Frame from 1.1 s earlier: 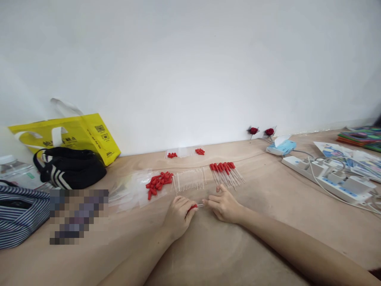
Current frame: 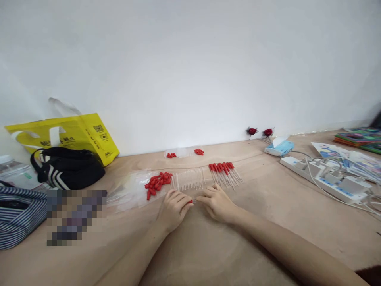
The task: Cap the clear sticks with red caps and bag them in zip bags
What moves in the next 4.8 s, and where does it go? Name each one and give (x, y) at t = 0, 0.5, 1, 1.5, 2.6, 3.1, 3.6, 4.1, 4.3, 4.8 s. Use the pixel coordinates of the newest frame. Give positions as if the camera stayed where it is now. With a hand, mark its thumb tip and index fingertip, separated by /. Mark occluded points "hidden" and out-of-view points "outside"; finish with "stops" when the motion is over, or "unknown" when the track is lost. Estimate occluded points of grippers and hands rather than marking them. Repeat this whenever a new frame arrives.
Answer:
red cap: (190, 202) (235, 168) hidden hidden hidden hidden hidden hidden hidden hidden
clear stick: (198, 202) (238, 175) hidden hidden hidden hidden hidden hidden hidden hidden
red cap: hidden hidden hidden (154, 188) (191, 202) (192, 202) (190, 200) (189, 203) (192, 207) (194, 210)
clear stick: hidden hidden hidden (202, 180) (205, 191) (204, 198) (203, 200) (201, 203) (201, 205) (202, 207)
left hand: (192, 202)/(192, 202) (187, 205)/(190, 199) (187, 205)/(191, 198) (158, 186)/(157, 185) (190, 204)/(193, 204) (195, 202)/(198, 203) (193, 201)/(196, 202) (193, 202)/(196, 204) (195, 207)/(197, 210) (196, 210)/(200, 214)
right hand: (203, 203)/(196, 203) (235, 171)/(234, 170) (231, 172)/(231, 173) (202, 174)/(206, 177) (212, 194)/(208, 191) (210, 200)/(207, 201) (208, 204)/(205, 204) (207, 207)/(200, 206) (209, 205)/(202, 207) (205, 206)/(205, 211)

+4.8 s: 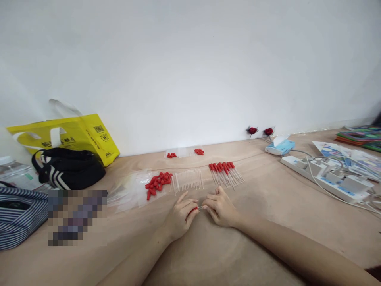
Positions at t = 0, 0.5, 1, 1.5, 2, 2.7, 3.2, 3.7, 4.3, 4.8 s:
red cap: (193, 210) (194, 193) (208, 169) stops
clear stick: (202, 207) (204, 194) (211, 178) hidden hidden hidden (212, 180) stops
red cap: hidden hidden hidden hidden (149, 192) (143, 188) (180, 191) (193, 202) (190, 201) (190, 208)
clear stick: hidden hidden hidden hidden (201, 179) (203, 179) (208, 190) (204, 199) (202, 202) (201, 205)
left hand: (196, 210)/(200, 214) (190, 207)/(192, 191) (190, 209)/(193, 197) (189, 206)/(191, 197) (155, 190)/(152, 188) (149, 185)/(148, 189) (175, 193)/(176, 193) (193, 203)/(197, 202) (195, 202)/(198, 203) (195, 208)/(198, 211)
right hand: (205, 206)/(205, 211) (209, 196)/(204, 197) (211, 176)/(208, 176) (207, 178)/(208, 180) (202, 178)/(205, 180) (206, 182)/(208, 184) (214, 194)/(211, 192) (210, 201)/(208, 203) (207, 206)/(205, 207) (213, 203)/(206, 207)

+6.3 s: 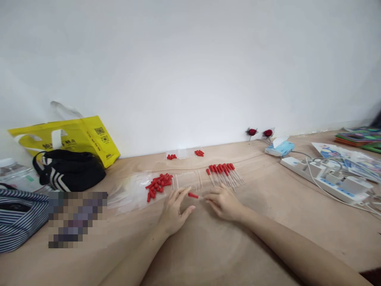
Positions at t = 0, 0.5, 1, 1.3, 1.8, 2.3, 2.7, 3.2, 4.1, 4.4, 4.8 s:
red cap: (193, 195) (223, 170) hidden hidden hidden hidden hidden hidden hidden hidden hidden
clear stick: (204, 199) (226, 178) hidden hidden hidden hidden hidden hidden hidden hidden hidden
red cap: hidden hidden hidden hidden (155, 189) (169, 189) (192, 209) (192, 205) (191, 209) stops
clear stick: hidden hidden hidden (198, 181) (198, 180) (205, 181) (212, 192) (206, 201) (203, 208) stops
left hand: (191, 206)/(193, 191) (189, 207)/(192, 204) (189, 206)/(192, 203) (163, 190)/(162, 192) (162, 190)/(159, 192) (166, 192)/(165, 194) (190, 213)/(192, 206) (194, 205)/(197, 206) (195, 209)/(198, 213) stops
right hand: (208, 202)/(204, 200) (222, 174)/(222, 174) (209, 176)/(209, 178) (200, 179)/(203, 177) (202, 181)/(202, 179) (209, 186)/(205, 184) (218, 196)/(215, 199) (212, 203)/(204, 201) (209, 210)/(204, 212) (210, 208)/(206, 211) (209, 209)/(207, 212)

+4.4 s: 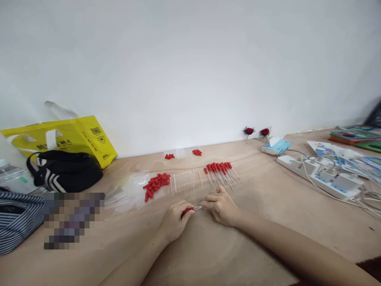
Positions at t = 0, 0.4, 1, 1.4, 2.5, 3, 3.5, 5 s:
red cap: (188, 210) (189, 210) (189, 210) (189, 212) (232, 171) hidden hidden hidden
clear stick: (199, 207) (199, 208) (199, 208) (198, 210) (236, 178) hidden hidden hidden
red cap: hidden hidden hidden hidden hidden hidden (149, 193) (187, 202)
clear stick: (201, 180) (201, 180) (201, 180) (201, 180) (201, 180) (201, 180) (200, 180) (199, 203)
left hand: (192, 210)/(195, 214) (192, 210)/(195, 214) (194, 210)/(195, 215) (194, 212)/(195, 217) (185, 204)/(187, 206) (179, 196)/(175, 204) (154, 193)/(151, 191) (191, 202)/(194, 202)
right hand: (208, 207)/(203, 210) (207, 208)/(204, 211) (204, 208)/(205, 214) (201, 209)/(201, 218) (230, 174)/(230, 175) (210, 177)/(210, 179) (205, 181)/(205, 177) (205, 208)/(198, 204)

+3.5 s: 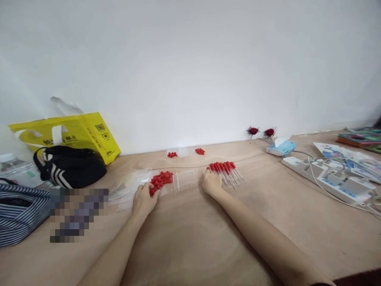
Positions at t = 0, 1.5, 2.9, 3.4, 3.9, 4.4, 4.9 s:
red cap: (151, 191) (190, 201) (194, 210) (194, 211) (193, 208) (193, 202) (209, 169)
clear stick: (203, 179) (202, 202) (204, 208) (203, 209) (204, 205) (204, 204) (212, 178)
left hand: (157, 191)/(153, 188) (194, 201)/(197, 201) (199, 210)/(200, 215) (200, 211)/(201, 217) (197, 210)/(198, 212) (194, 206)/(196, 192) (178, 197)/(179, 194)
right hand: (208, 180)/(207, 176) (208, 207)/(201, 203) (208, 207)/(206, 213) (204, 207)/(205, 218) (205, 206)/(207, 209) (207, 206)/(204, 206) (212, 174)/(213, 173)

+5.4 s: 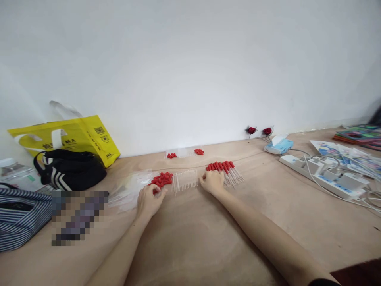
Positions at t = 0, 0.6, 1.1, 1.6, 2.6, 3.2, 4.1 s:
red cap: (156, 190) (149, 192) (186, 200) (188, 206) (190, 200) (190, 208) (191, 205)
clear stick: (198, 179) (196, 179) (204, 186) (205, 197) (201, 199) (202, 205) (201, 205)
left hand: (165, 191)/(160, 193) (154, 192)/(152, 191) (185, 199)/(185, 199) (190, 208)/(193, 203) (192, 201)/(195, 201) (196, 207)/(197, 211) (198, 206)/(197, 210)
right hand: (201, 177)/(204, 180) (197, 178)/(199, 181) (213, 189)/(208, 187) (214, 198)/(209, 198) (207, 201)/(207, 204) (207, 206)/(204, 208) (204, 208)/(200, 208)

